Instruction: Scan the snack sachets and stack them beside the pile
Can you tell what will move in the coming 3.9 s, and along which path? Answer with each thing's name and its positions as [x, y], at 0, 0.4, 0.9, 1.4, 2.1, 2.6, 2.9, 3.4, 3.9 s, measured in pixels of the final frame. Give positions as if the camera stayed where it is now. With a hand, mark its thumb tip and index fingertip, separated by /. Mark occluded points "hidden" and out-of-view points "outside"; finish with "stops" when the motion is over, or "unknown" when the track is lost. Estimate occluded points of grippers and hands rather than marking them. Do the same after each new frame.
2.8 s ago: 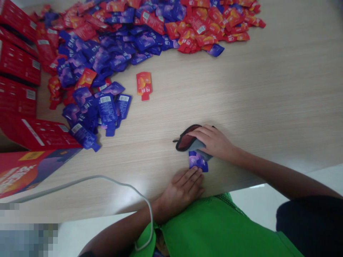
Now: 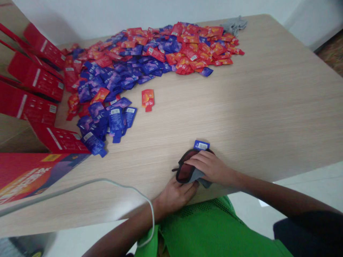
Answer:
dark sunglasses with gray cloth: [192, 168] [200, 128] [196, 135] [192, 161] [228, 121] [229, 120] [228, 122] stops
blue-purple snack sachet: [200, 156] [199, 156] [198, 158] [199, 155] [200, 155] [174, 139] [106, 120] [102, 124] [103, 124]
left hand: [193, 189]/[198, 185] [196, 189]/[200, 184] [196, 190]/[200, 183] [195, 189]/[199, 183] [213, 169]/[198, 148] [169, 142]/[167, 129] [101, 120]/[94, 115] [106, 123]/[96, 118] [110, 126]/[101, 121]
right hand: [195, 171]/[186, 163] [202, 133]/[198, 119] [199, 138]/[193, 128] [194, 164]/[185, 156] [225, 118]/[229, 109] [226, 117]/[230, 108] [225, 118]/[227, 110] stops

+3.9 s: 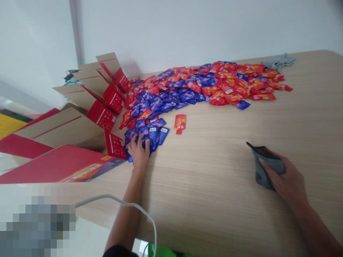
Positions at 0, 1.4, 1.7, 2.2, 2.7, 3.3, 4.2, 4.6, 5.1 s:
dark sunglasses with gray cloth: [266, 166] [255, 164] [256, 163] [262, 162] [264, 163] [210, 209] [208, 183] [205, 217] [209, 190]
blue-purple snack sachet: hidden hidden hidden [216, 182] [212, 201] [212, 198] [210, 202] [211, 198] [209, 202]
left hand: [148, 140]/[142, 135] [191, 99]/[189, 94] [189, 101]/[186, 96] [218, 187]/[215, 174] [212, 216]/[214, 198] [205, 242]/[214, 237] [205, 242]/[214, 234] stops
right hand: [262, 160]/[266, 152] [254, 160]/[254, 152] [254, 159]/[254, 151] [258, 158]/[261, 148] [259, 159]/[262, 148] [215, 214]/[206, 199] [210, 188]/[202, 176] [209, 219]/[199, 209] [212, 196]/[204, 180]

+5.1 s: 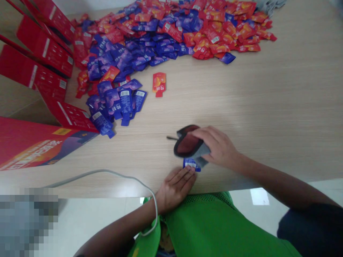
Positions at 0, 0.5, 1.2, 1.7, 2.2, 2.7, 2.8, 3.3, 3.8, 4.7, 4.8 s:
dark sunglasses with gray cloth: [192, 145] [193, 121] [199, 129] [193, 120] [188, 140] [187, 163] [187, 157] [225, 116] [232, 127] [235, 125] [232, 130]
blue-purple snack sachet: [192, 157] [192, 155] [192, 156] [192, 155] [192, 157] [193, 154] [192, 154] [192, 154] [191, 157] [201, 145] [200, 145]
left hand: [189, 185]/[195, 178] [189, 185]/[196, 177] [189, 186]/[196, 178] [189, 185]/[196, 177] [189, 185]/[196, 178] [187, 185]/[195, 180] [188, 185]/[195, 178] [192, 159]/[191, 154] [200, 147]/[197, 136] [189, 174]/[195, 167] [188, 175]/[195, 167]
right hand: [195, 150]/[188, 137] [196, 128]/[190, 115] [200, 134]/[195, 118] [198, 124]/[192, 113] [191, 145]/[183, 135] [191, 168]/[183, 161] [189, 161]/[182, 153] [222, 116]/[228, 102] [230, 124]/[235, 114] [233, 124]/[239, 111] [229, 131]/[232, 116]

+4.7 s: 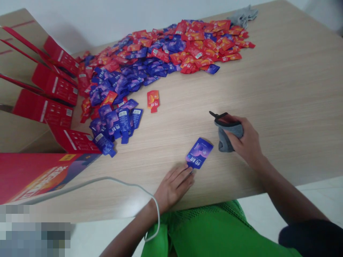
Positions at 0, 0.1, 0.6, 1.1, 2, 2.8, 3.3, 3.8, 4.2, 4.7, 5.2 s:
dark sunglasses with gray cloth: [228, 131] [224, 137] [198, 133] [193, 140] [195, 126] [189, 150] [191, 130] [189, 153] [192, 123] [223, 121] [223, 120]
blue-purple snack sachet: [199, 153] [198, 154] [195, 154] [196, 157] [196, 155] [194, 157] [194, 153] [193, 158] [193, 153] [194, 153] [190, 145]
left hand: [190, 185]/[195, 177] [190, 186]/[195, 178] [189, 188]/[197, 180] [191, 189]/[199, 181] [190, 188]/[199, 180] [191, 186]/[199, 179] [191, 186]/[198, 179] [191, 186]/[199, 179] [191, 185]/[199, 179] [212, 174]/[198, 150] [189, 158]/[190, 144]
right hand: [225, 131]/[229, 118] [221, 138]/[222, 123] [201, 137]/[194, 126] [195, 144]/[187, 135] [197, 131]/[191, 118] [193, 154]/[185, 142] [194, 133]/[187, 125] [189, 160]/[182, 152] [195, 127]/[188, 117] [220, 118]/[223, 108] [220, 117]/[222, 108]

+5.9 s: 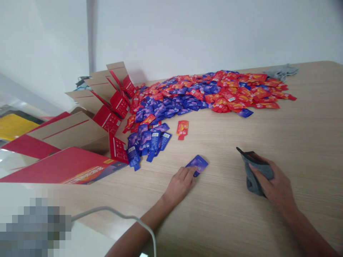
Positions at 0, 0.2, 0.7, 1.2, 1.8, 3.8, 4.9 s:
dark sunglasses with gray cloth: [257, 172] [257, 172] [257, 173] [255, 173] [255, 173] [245, 171] [260, 165]
blue-purple snack sachet: [196, 166] [196, 170] [189, 158] [144, 138] [146, 139] [151, 142] [151, 142]
left hand: [192, 178]/[197, 168] [202, 184]/[196, 165] [184, 161]/[184, 158] [146, 133]/[143, 130] [149, 140]/[144, 135] [193, 114]/[191, 110] [212, 220]/[215, 206]
right hand: [252, 166]/[254, 157] [252, 167]/[254, 157] [252, 167]/[254, 158] [251, 167]/[252, 158] [251, 167]/[252, 158] [244, 167]/[242, 158] [255, 161]/[259, 152]

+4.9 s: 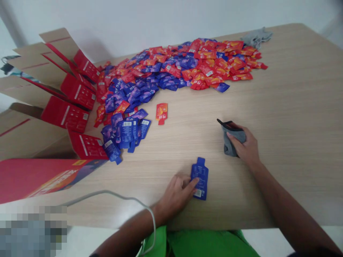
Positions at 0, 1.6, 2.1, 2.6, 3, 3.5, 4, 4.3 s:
dark sunglasses with gray cloth: [233, 137] [188, 196] [189, 185] [194, 157] [191, 155] [192, 173] [192, 198] [191, 157]
right hand: [229, 134]/[232, 125] [194, 193]/[184, 187] [194, 187]/[185, 175] [197, 164]/[189, 152] [194, 160]/[185, 151] [194, 178]/[185, 170] [195, 203]/[186, 195] [193, 162]/[185, 152]

